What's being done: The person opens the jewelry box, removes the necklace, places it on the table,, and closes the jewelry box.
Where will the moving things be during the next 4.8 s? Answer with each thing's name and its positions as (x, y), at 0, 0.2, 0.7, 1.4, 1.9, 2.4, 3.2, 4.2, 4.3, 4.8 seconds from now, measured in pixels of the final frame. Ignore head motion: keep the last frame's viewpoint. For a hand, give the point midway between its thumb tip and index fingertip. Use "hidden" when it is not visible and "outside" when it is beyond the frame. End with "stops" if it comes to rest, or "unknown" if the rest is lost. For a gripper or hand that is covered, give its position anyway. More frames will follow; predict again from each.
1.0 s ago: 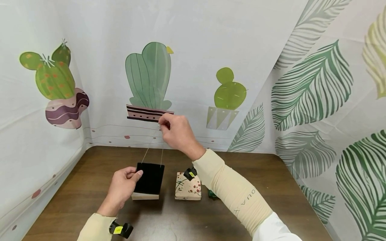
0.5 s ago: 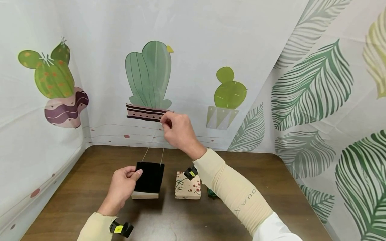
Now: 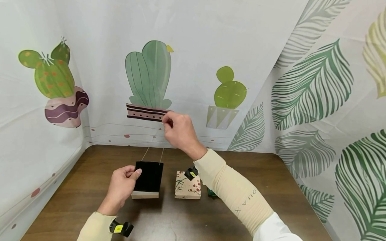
thin silver necklace: (159, 143) (164, 145) (163, 146) (165, 147) (164, 147) (162, 147) (168, 151) (168, 156) stops
black velvet insert pad: (148, 177) (148, 177) (149, 178) (150, 181) (148, 181) (145, 181) (144, 183) (140, 185) stops
left hand: (141, 171) (140, 171) (142, 173) (144, 176) (141, 177) (137, 176) (135, 176) (132, 181) stops
right hand: (165, 124) (165, 123) (166, 122) (167, 120) (166, 122) (165, 123) (166, 129) (169, 138) (168, 139) (168, 141)

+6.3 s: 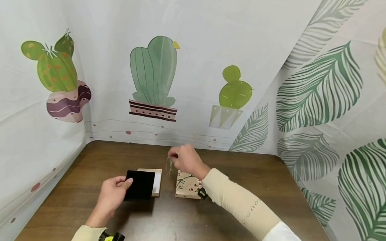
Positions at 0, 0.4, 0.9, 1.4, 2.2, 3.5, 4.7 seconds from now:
thin silver necklace: (169, 165) (168, 179) (168, 190) (168, 194) (168, 194) (169, 206) (169, 206)
black velvet insert pad: (140, 185) (140, 185) (140, 186) (140, 187) (142, 187) (151, 191) (162, 190)
left hand: (132, 179) (132, 180) (132, 180) (132, 181) (134, 181) (146, 185) (150, 183)
right hand: (170, 158) (171, 191) (170, 215) (167, 224) (164, 227) (161, 192) (169, 191)

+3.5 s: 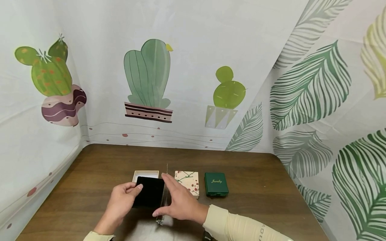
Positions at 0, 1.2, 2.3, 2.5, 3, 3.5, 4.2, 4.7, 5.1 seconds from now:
black velvet insert pad: (148, 192) (159, 191) (166, 184) (167, 184) (169, 184) (169, 184) stops
left hand: (142, 186) (146, 184) (139, 178) (139, 178) (139, 182) (141, 183) stops
right hand: (158, 193) (166, 192) (174, 188) (175, 187) (176, 188) (175, 188) stops

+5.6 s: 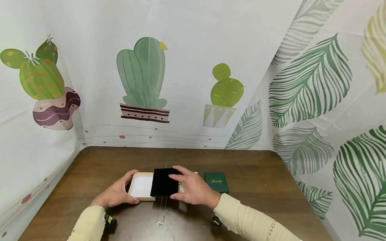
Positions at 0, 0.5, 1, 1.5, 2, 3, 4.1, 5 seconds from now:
black velvet insert pad: (165, 182) (163, 180) (161, 179) (160, 178) (156, 178) (148, 180) (144, 182) (143, 183)
right hand: (171, 187) (169, 185) (167, 184) (165, 183) (161, 182) (153, 184) (149, 186) (147, 187)

